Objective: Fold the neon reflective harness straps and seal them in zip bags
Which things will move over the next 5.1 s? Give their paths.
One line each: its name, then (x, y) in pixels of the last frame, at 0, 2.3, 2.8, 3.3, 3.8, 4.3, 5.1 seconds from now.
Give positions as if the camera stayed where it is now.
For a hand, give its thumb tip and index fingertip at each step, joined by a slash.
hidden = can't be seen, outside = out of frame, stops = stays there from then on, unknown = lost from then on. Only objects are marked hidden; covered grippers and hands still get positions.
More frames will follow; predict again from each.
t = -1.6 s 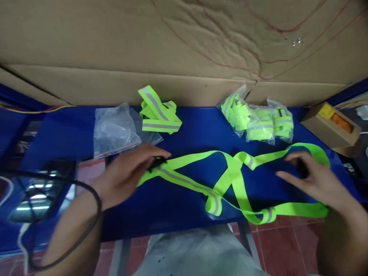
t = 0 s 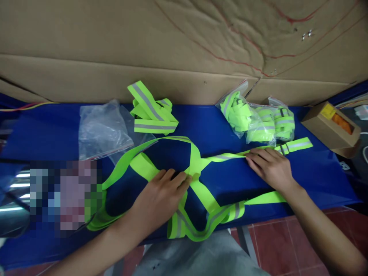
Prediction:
neon reflective harness with black buckle: (195, 184) hidden hidden (210, 178) (199, 169) (201, 169) (188, 194)

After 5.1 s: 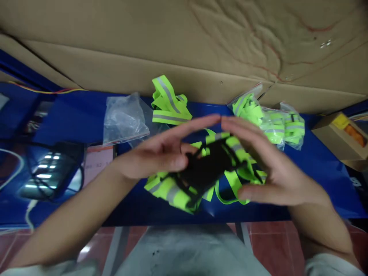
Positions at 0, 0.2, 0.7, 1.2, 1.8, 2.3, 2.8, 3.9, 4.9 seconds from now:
neon reflective harness with black buckle: (207, 170) (238, 107) (231, 104) (237, 98) (223, 101) (231, 94) (224, 108) (222, 96) (229, 67)

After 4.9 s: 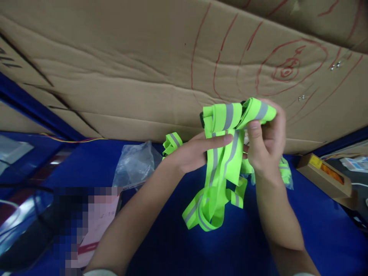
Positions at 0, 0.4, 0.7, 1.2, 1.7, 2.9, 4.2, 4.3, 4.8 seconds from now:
neon reflective harness with black buckle: (227, 146) (218, 148) (222, 146) (228, 135) (238, 125) (190, 116) (167, 102) (163, 100) (136, 89)
left hand: (239, 136)/(247, 133) (220, 117)/(234, 117) (221, 144)/(223, 108) (231, 134)/(241, 129) (237, 154)/(238, 144) (187, 95)/(202, 88) (165, 87)/(170, 79) (160, 85)/(166, 81) (120, 78)/(122, 59)
right hand: (251, 123)/(249, 104) (240, 143)/(236, 126) (245, 123)/(233, 124) (249, 121)/(244, 126) (271, 111)/(252, 119) (224, 151)/(214, 144) (213, 146)/(204, 138) (213, 149)/(204, 146) (203, 159)/(202, 155)

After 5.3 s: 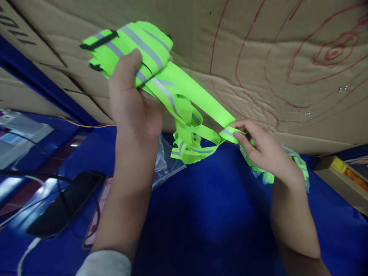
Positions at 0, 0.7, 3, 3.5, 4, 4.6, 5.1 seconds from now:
neon reflective harness with black buckle: (154, 74) (160, 83) (139, 72) (136, 72) (234, 128) (248, 133) (241, 140)
left hand: (132, 59)/(142, 30) (143, 64)/(137, 28) unknown
right hand: (234, 138)/(229, 128) (233, 144)/(217, 136) (232, 138)/(235, 134) (223, 131)/(222, 128) (246, 155)/(273, 90) (255, 131)/(257, 112) (255, 129)/(247, 109)

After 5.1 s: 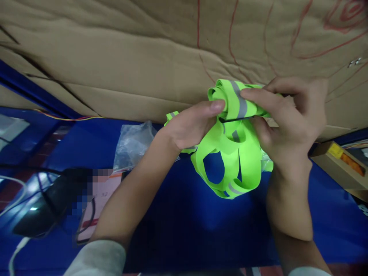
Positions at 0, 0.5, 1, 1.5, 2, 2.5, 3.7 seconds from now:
neon reflective harness with black buckle: (233, 126) (234, 117) (249, 94) (238, 117) (237, 108) (248, 91) (229, 101)
left hand: (235, 98)/(245, 109) (231, 132)/(235, 82) (250, 118)/(245, 103) (217, 87)/(224, 83) (225, 120)/(219, 71) (244, 100)/(250, 90) (227, 87)/(239, 91)
right hand: (250, 114)/(240, 87) (235, 123)/(248, 82) (249, 96)/(265, 81) (239, 127)/(250, 93) (237, 113)/(239, 94) (249, 98)/(269, 76) (236, 106)/(238, 86)

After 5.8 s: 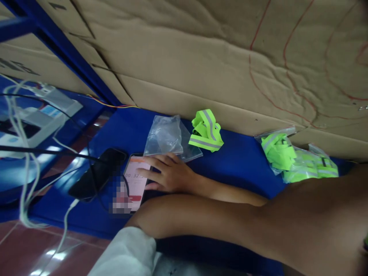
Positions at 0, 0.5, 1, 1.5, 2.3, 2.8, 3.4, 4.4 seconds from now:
neon reflective harness with black buckle: hidden outside (235, 227) (235, 220) (231, 222) (226, 208) (228, 201) (227, 195)
clear zip bag: (164, 136) (187, 143) (240, 179) (246, 170) (238, 175) (239, 171) (231, 166) (228, 165)
right hand: (145, 188)/(140, 170) (212, 156)/(209, 154) (257, 206)/(250, 203) (257, 200)/(252, 196) (249, 213)/(241, 206) (252, 216)/(239, 210) (238, 219)/(237, 209) (223, 215)/(218, 212)

